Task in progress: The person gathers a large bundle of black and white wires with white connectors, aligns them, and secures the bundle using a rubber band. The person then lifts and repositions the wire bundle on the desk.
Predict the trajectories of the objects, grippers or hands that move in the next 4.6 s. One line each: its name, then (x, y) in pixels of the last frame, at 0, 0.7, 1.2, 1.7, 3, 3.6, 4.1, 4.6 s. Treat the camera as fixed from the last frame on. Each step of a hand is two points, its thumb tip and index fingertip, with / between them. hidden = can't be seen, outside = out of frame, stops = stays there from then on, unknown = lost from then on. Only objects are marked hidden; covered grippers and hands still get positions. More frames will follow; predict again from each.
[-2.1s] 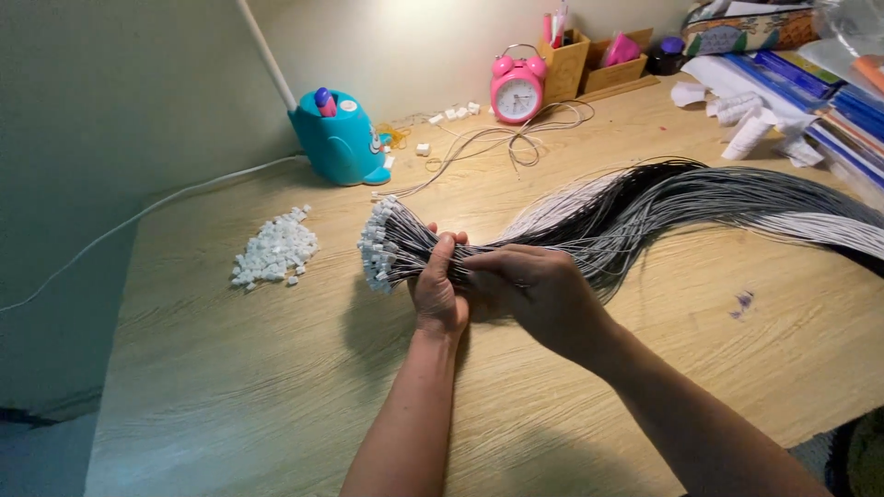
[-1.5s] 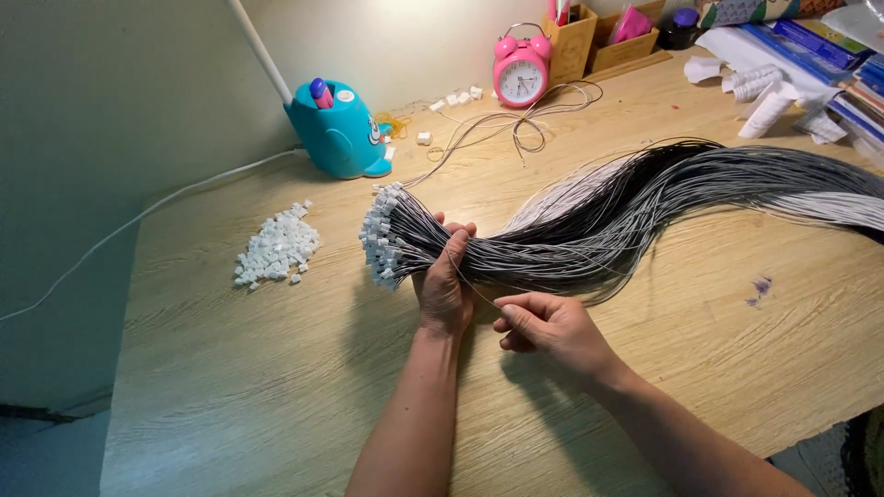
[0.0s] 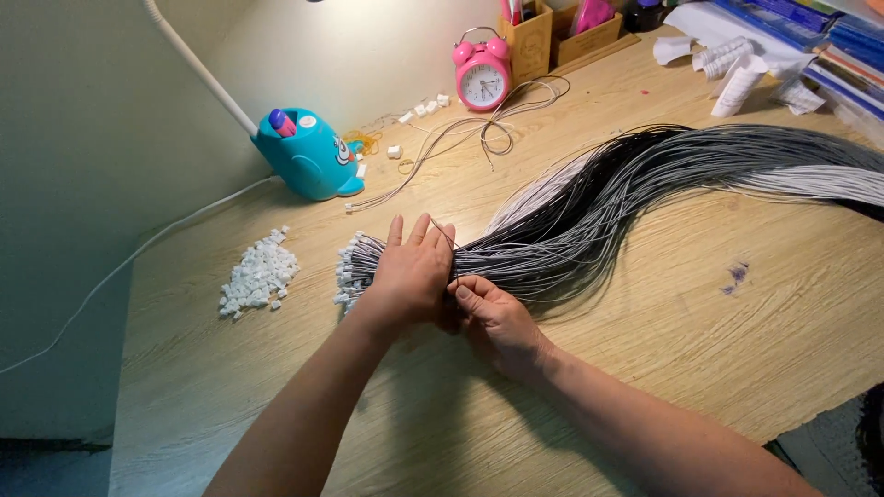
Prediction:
bundle of black, grey and white wires with white connectors: (587, 210) (596, 196) (605, 185) (594, 194) (593, 203) (581, 207) stops
short thin tie wire: (450, 255) (446, 249) (421, 215) (437, 250) (453, 306) (438, 258) (453, 264) (459, 272)
left hand: (456, 303)/(453, 231) (451, 279)/(448, 259) (446, 277)/(470, 235) (444, 275)/(445, 271) (438, 273)/(444, 255) (445, 279)/(445, 264) (449, 305)/(443, 268) (457, 287)/(449, 268)
right hand: (458, 286)/(448, 286) (494, 261)/(489, 270) (419, 151)/(420, 152) (450, 241)/(436, 247) (483, 335)/(488, 341) (435, 249)/(446, 251) (452, 248)/(460, 246) (462, 255)/(478, 255)

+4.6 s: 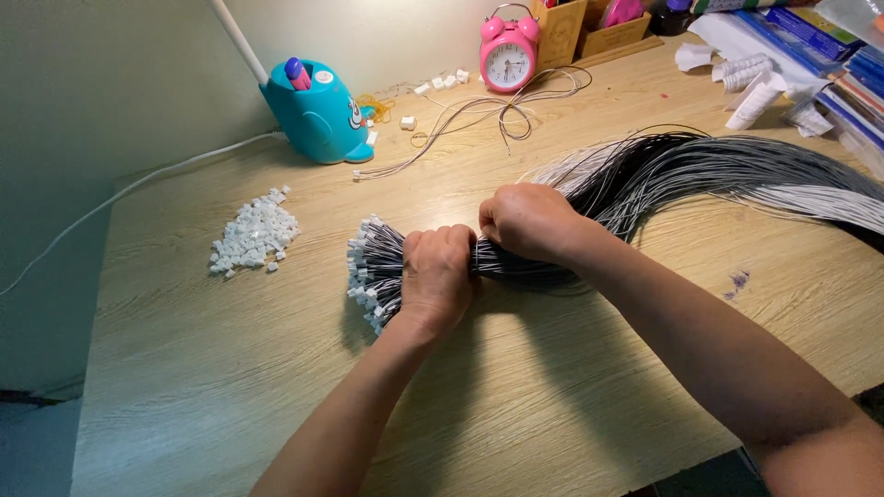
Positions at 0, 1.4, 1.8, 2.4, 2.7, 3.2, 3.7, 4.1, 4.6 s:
bundle of black, grey and white wires with white connectors: (608, 191) (612, 186) (609, 184) (611, 184) (600, 199) (629, 188) (626, 193) (630, 187) (628, 177)
short thin tie wire: (478, 248) (480, 253) (478, 246) (476, 244) (484, 280) (509, 269) (533, 290) (516, 262) (492, 225)
left hand: (472, 264)/(468, 244) (478, 262)/(467, 259) (476, 263)/(468, 255) (468, 261)/(470, 247) (463, 254)/(469, 237) (476, 252)/(491, 195) (461, 254)/(461, 244) (506, 281)/(503, 227) (509, 248)/(509, 251)
right hand: (484, 232)/(499, 234) (487, 242)/(504, 241) (486, 235)/(497, 229) (477, 235)/(493, 232) (515, 282)/(523, 283) (532, 306)/(556, 313) (552, 328)/(581, 350) (519, 265)/(545, 264) (482, 196)/(489, 197)

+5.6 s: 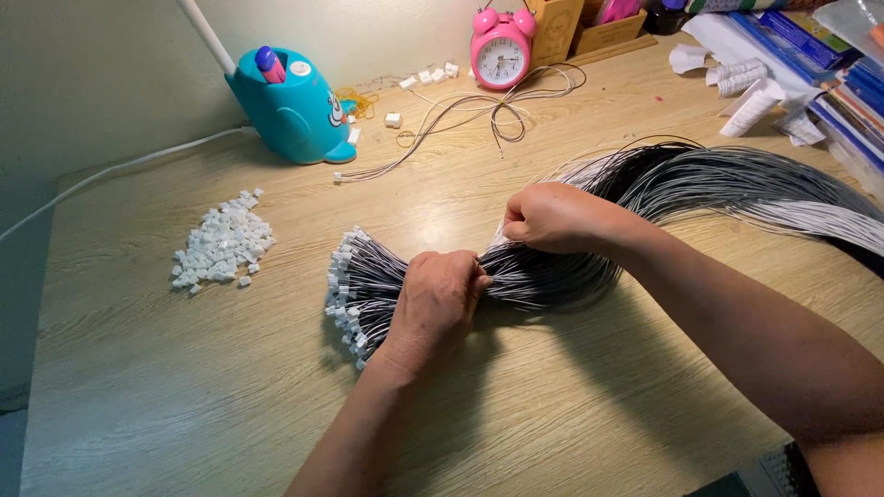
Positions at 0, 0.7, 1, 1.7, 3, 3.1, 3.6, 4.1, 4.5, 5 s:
bundle of black, grey and white wires with white connectors: (615, 191) (611, 213) (609, 215) (616, 214) (607, 217) stops
short thin tie wire: (486, 254) (486, 288) (485, 275) (492, 269) (482, 276) (482, 277) (480, 277) (477, 274) (477, 279) (485, 276)
left hand: (489, 278)/(474, 281) (491, 294)/(481, 292) (483, 280)/(481, 283) (496, 276)/(498, 275) (486, 257)/(474, 275) (483, 256)/(473, 274) (479, 255)/(470, 273) (473, 259)/(468, 275) (468, 267)/(470, 270) (485, 326)/(475, 277)
right hand: (501, 231)/(523, 241) (478, 270)/(500, 276) (489, 288)/(506, 291) (497, 279)/(490, 257) (494, 281)/(481, 253) (494, 289)/(479, 260) (497, 265)/(476, 238) (486, 265)/(476, 258) (485, 255)/(483, 254) (486, 278)/(475, 267)

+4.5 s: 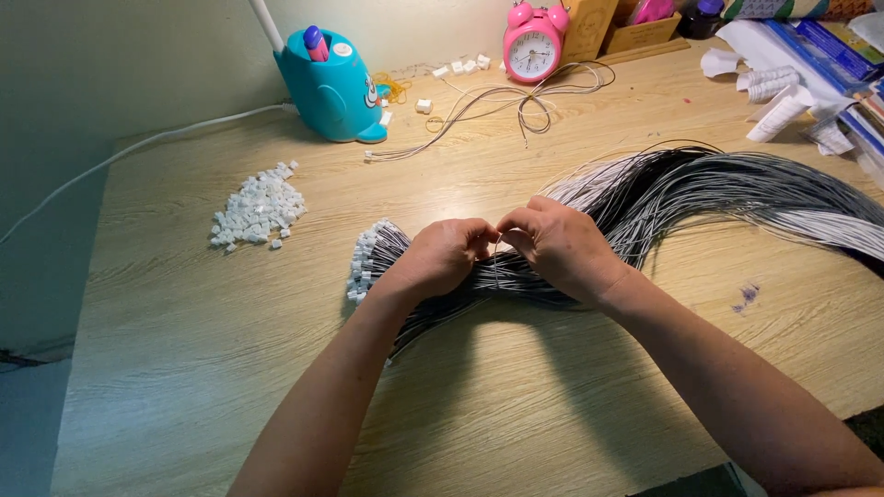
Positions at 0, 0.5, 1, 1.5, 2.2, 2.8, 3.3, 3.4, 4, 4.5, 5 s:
short thin tie wire: (496, 257) (505, 251) (509, 324) (520, 318) (526, 311) (527, 219) (482, 214) (481, 215) (503, 237) (507, 236) (494, 263)
left hand: (488, 244)/(490, 249) (500, 303)/(494, 257) (487, 282)/(486, 254) (480, 228)/(487, 228) (468, 249)/(486, 228) (503, 256)/(499, 244) (501, 286)/(503, 226) (493, 274)/(495, 230) (498, 253)/(485, 245) (512, 252)/(494, 230) (478, 231)/(481, 227)
right hand: (506, 235)/(504, 234) (505, 253)/(496, 241) (508, 374)/(507, 375) (531, 396)/(529, 342) (532, 360)/(530, 365) (531, 171)/(534, 157) (466, 183)/(463, 173) (463, 186)/(461, 176) (535, 325)/(510, 305) (486, 247)/(470, 256) (500, 279)/(499, 281)

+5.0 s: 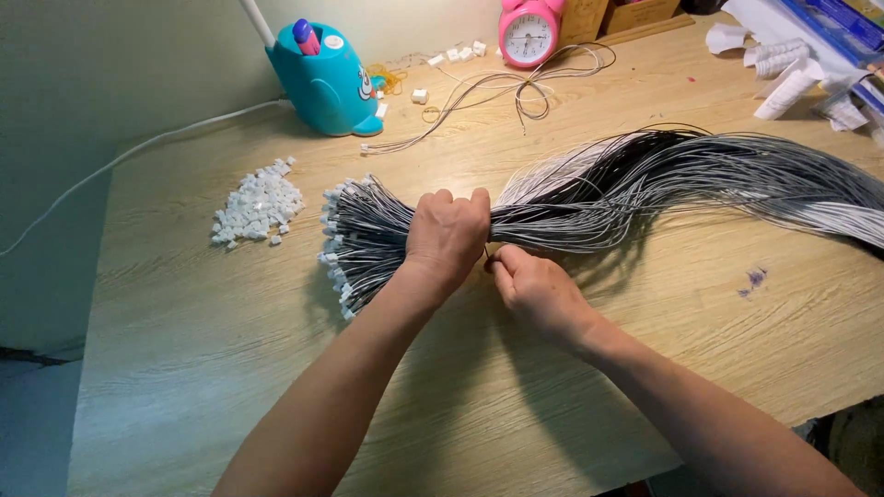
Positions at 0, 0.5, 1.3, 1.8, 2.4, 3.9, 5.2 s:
bundle of black, grey and white wires with white connectors: (615, 191) (605, 190) (599, 193) stops
short thin tie wire: (488, 251) (483, 236) (477, 237) (481, 239) (482, 242) (472, 243) (484, 236)
left hand: (471, 219)/(475, 215) (472, 257)/(478, 201) (477, 251)/(468, 236) (478, 259)/(475, 232) (474, 242)/(479, 241) (473, 246)/(459, 237) (482, 244)/(475, 245)
right hand: (493, 266)/(493, 269) (495, 240)/(510, 244) (473, 252)/(490, 234) (481, 251)/(486, 242) (491, 254)/(488, 246) (476, 255)/(478, 249) (494, 250)/(483, 255)

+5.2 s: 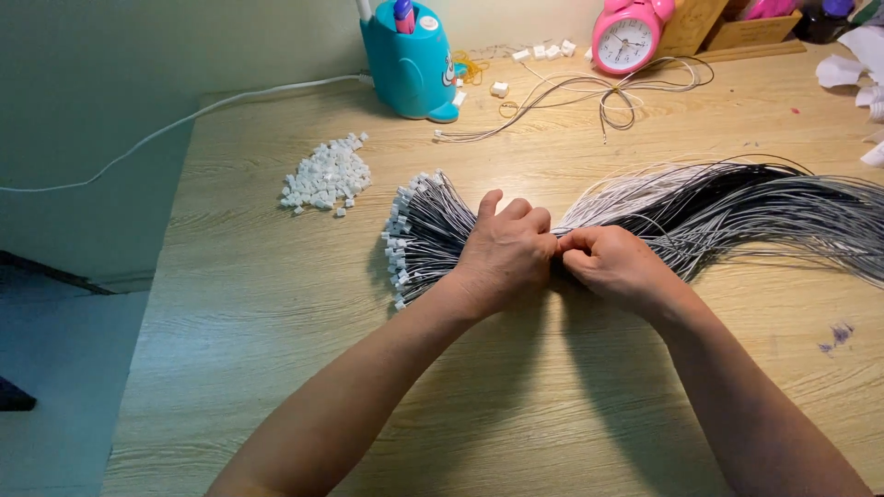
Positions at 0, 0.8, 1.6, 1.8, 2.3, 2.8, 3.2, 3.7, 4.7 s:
bundle of black, grey and white wires with white connectors: (691, 221) (693, 217) (686, 222) (686, 222) (689, 216) (688, 214) (687, 215) (680, 223) (656, 204)
short thin tie wire: (555, 243) (544, 248) (546, 250) (546, 250) (546, 250) (548, 247) (546, 246) (519, 255) hidden
left hand: (553, 252)/(545, 251) (542, 271)/(540, 265) (483, 256)/(489, 249) (548, 278)/(534, 225) (543, 285)/(532, 226) (534, 269)/(534, 227) (540, 278)/(541, 229) (514, 280)/(502, 255) (488, 291)/(486, 235)
right hand: (566, 259)/(551, 263) (541, 249)/(562, 259) (655, 277)/(650, 281) (661, 300)/(654, 297) (573, 278)/(577, 271) (568, 266)/(578, 268) (836, 257)/outside outside (559, 274)/(552, 218)

